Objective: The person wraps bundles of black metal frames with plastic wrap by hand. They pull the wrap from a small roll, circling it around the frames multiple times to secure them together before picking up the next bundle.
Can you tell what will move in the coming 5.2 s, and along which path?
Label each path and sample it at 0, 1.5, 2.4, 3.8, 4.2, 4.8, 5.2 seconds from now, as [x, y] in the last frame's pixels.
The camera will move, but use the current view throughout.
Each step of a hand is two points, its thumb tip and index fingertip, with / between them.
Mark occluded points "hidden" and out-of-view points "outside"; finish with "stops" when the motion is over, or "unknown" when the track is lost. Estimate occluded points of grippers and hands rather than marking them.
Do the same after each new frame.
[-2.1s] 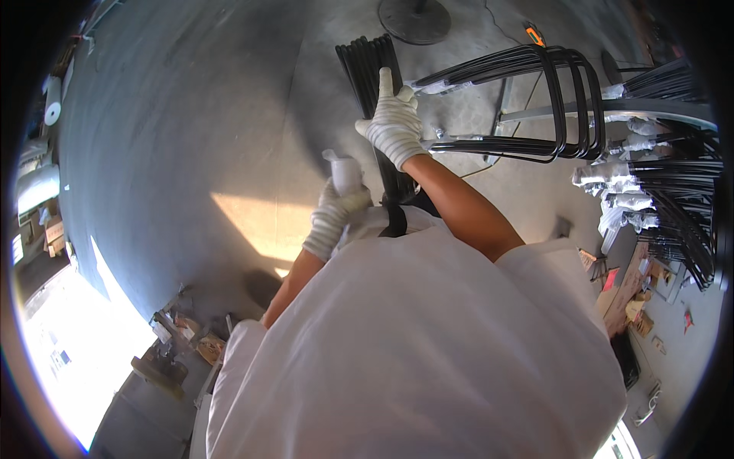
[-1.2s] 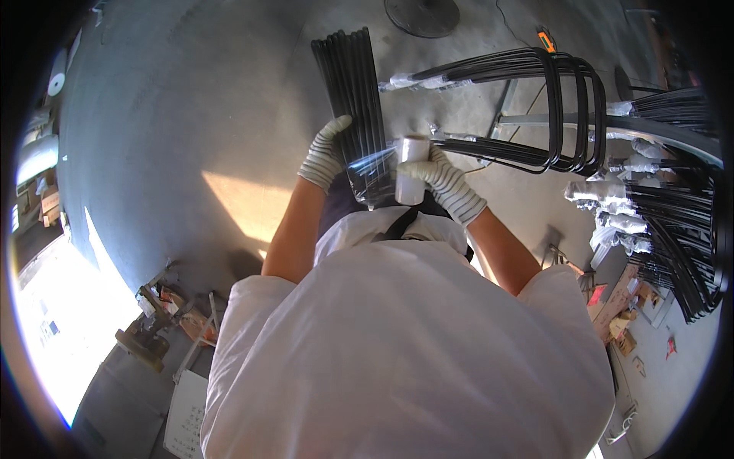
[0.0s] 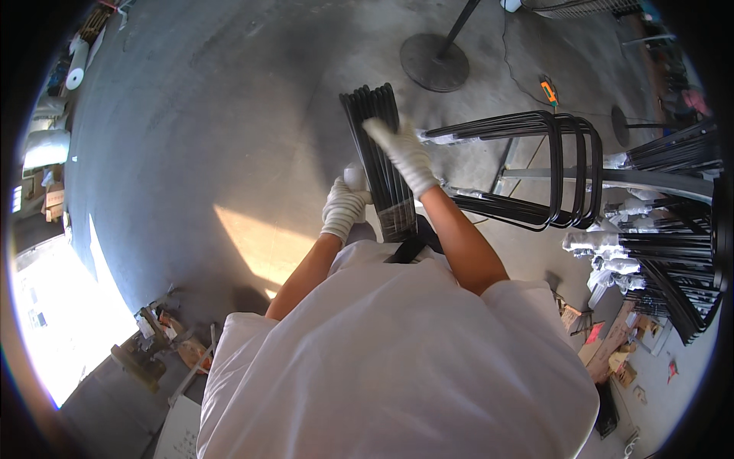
small roll of plastic wrap: [354, 180] [413, 191] [362, 186] [398, 153] [421, 161] [382, 172] [364, 177]
bundle of black metal frames: [383, 166] [388, 180] [385, 177] [409, 194] [409, 186] [395, 160] [362, 145]
left hand: [371, 194]/[350, 183] [386, 158]/[408, 150] [342, 162]/[334, 134] [376, 137]/[419, 123] [385, 135]/[424, 126] [384, 138]/[417, 131] [366, 135]/[392, 119]
right hand: [368, 128]/[389, 115] [404, 198]/[410, 179] [369, 163]/[365, 166] [383, 161]/[395, 134] [404, 164]/[427, 151] [418, 163]/[424, 143] [364, 144]/[364, 154]

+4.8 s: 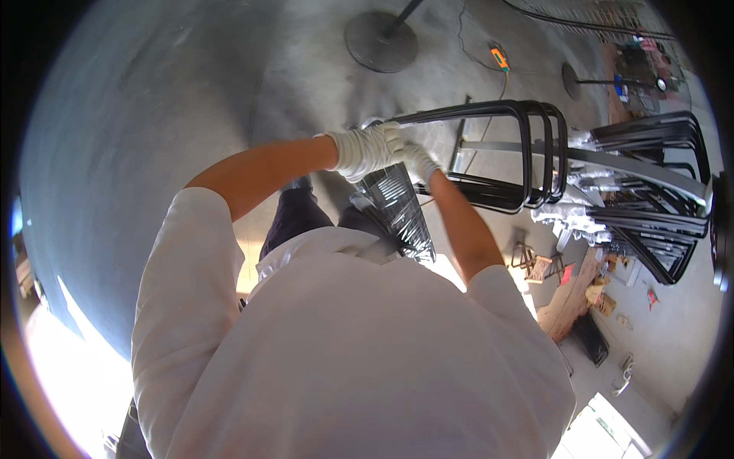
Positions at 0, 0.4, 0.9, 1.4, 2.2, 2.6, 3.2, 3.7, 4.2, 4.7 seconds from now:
small roll of plastic wrap: [365, 193] [344, 197] [323, 189] [308, 205] [345, 159] [356, 173] [357, 137] [332, 152] [308, 168] [285, 185]
bundle of black metal frames: [398, 204] [368, 202] [352, 211] [352, 211] [352, 211] [360, 218] [345, 209] [329, 204] stops
left hand: [368, 164]/[402, 154] [350, 166]/[377, 147] [344, 199]/[334, 185] [298, 195]/[318, 193] [349, 167]/[345, 167] [336, 156]/[334, 157] [348, 136]/[349, 144] [315, 193]/[317, 189] [317, 189]/[326, 183] [268, 175]/[290, 173]
right hand: [395, 172]/[397, 149] [340, 165]/[338, 170] [336, 167]/[330, 175] [328, 151]/[344, 127] [335, 161]/[337, 152] [337, 153]/[342, 144] [347, 158]/[361, 126] [324, 177]/[318, 180] [328, 178]/[327, 185] [273, 182]/[299, 176]

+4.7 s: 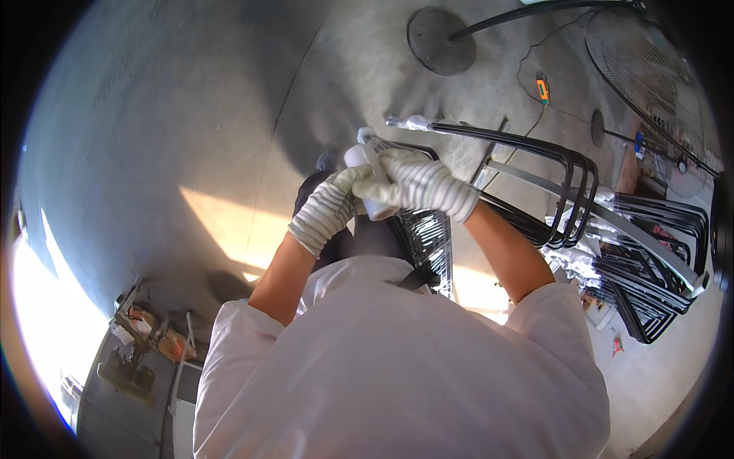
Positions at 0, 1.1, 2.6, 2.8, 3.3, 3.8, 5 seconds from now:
small roll of plastic wrap: [369, 181] [442, 148] [335, 186] [341, 173] [391, 147] [438, 154] hidden
bundle of black metal frames: [427, 232] [421, 213] [408, 225] [408, 225] [408, 225] [409, 218] [412, 252]
left hand: [356, 165]/[374, 168] [433, 142]/[428, 147] [339, 168]/[347, 177] [350, 147]/[348, 155] [377, 136]/[370, 144] [411, 133]/[406, 156] [370, 198]/[376, 183]
right hand: [364, 176]/[384, 174] [429, 149]/[432, 132] [401, 134]/[409, 148] [353, 139]/[367, 147] [374, 121]/[376, 130] [417, 155]/[419, 126] [355, 199]/[353, 176]

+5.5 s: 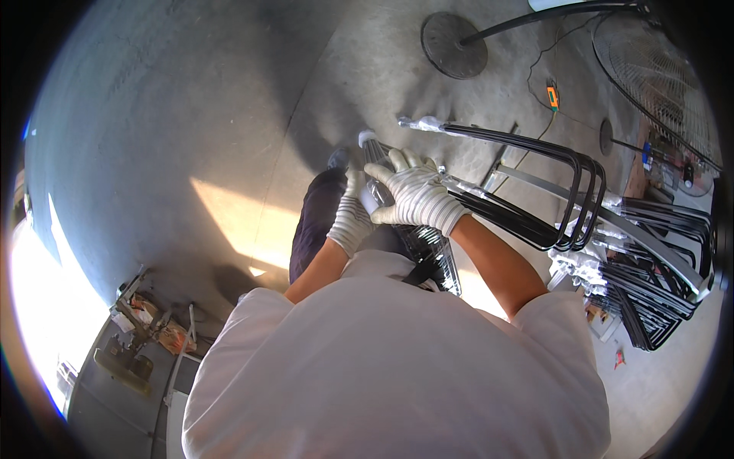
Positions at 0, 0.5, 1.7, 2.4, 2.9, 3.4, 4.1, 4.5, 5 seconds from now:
small roll of plastic wrap: [368, 197] [350, 181] [414, 165] [492, 397] [453, 430] [419, 434] [415, 428] [421, 438] [455, 419]
bundle of black metal frames: [422, 239] [429, 235] [467, 259] [438, 443] [424, 451] [396, 447] [394, 440] stops
left hand: [351, 171]/[378, 170] [346, 163]/[359, 165] [446, 146]/[434, 140] [509, 402]/[498, 396] [465, 434]/[454, 431] [428, 436]/[419, 436] [422, 431]/[415, 428] [432, 441]/[418, 438] [454, 419]/[460, 410]
right hand: [379, 217]/[376, 166] [382, 212]/[380, 164] [434, 264]/[468, 250] [413, 423]/[430, 421] [403, 435]/[407, 441] [377, 439]/[384, 440] [380, 431]/[385, 435] [406, 438]/[407, 434] [458, 428]/[463, 417]

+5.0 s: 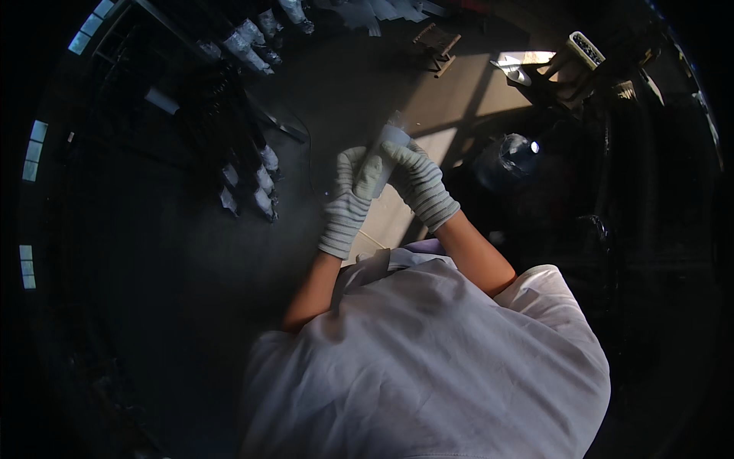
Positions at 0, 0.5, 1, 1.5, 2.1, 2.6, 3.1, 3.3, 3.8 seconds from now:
small roll of plastic wrap: [384, 158] [206, 218] [180, 177] [173, 145] [203, 119] [225, 117] [210, 133] [209, 154] [199, 186]
bundle of black metal frames: [218, 115] [218, 115] [218, 115] [218, 115] [218, 115] [201, 121] [187, 128] [181, 147] [177, 182]
left hand: [374, 163]/[366, 150] [204, 218]/[190, 208] [169, 177]/[171, 176] [164, 148]/[167, 148] [199, 144]/[201, 142] [223, 124]/[225, 122] [202, 140]/[203, 137] [188, 170]/[189, 165] [199, 225]/[200, 222]
right hand: [387, 147]/[383, 137] [207, 212]/[205, 199] [172, 173]/[178, 167] [169, 136]/[172, 142] [195, 120]/[203, 117] [219, 127]/[222, 119] [203, 145]/[208, 134] [201, 168]/[208, 151] [197, 199]/[197, 190]

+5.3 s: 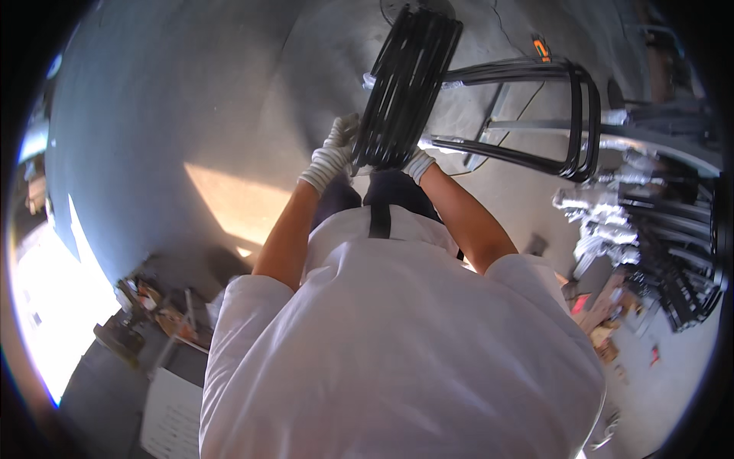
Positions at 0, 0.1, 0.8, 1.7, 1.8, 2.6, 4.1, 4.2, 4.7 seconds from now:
small roll of plastic wrap: hidden hidden hidden [382, 132] [381, 133] [380, 134] [320, 171] [315, 184] [333, 165]
bundle of black metal frames: [408, 90] [405, 88] [379, 77] [407, 78] [407, 80] [422, 85] [375, 69] [365, 67] [342, 73]
left hand: [356, 138]/[353, 122] [365, 140]/[361, 115] [359, 128]/[361, 108] [366, 129]/[396, 123] [363, 134]/[394, 125] [382, 123]/[404, 127] [323, 183]/[326, 160] [319, 196]/[320, 174] [348, 168]/[324, 154]
right hand: [371, 125]/[356, 126] [373, 125]/[360, 127] [361, 148]/[332, 153] [381, 164]/[358, 164] [381, 164]/[358, 164] [393, 170]/[371, 172] [351, 153]/[333, 154] [341, 149]/[324, 151] [352, 135]/[344, 106]

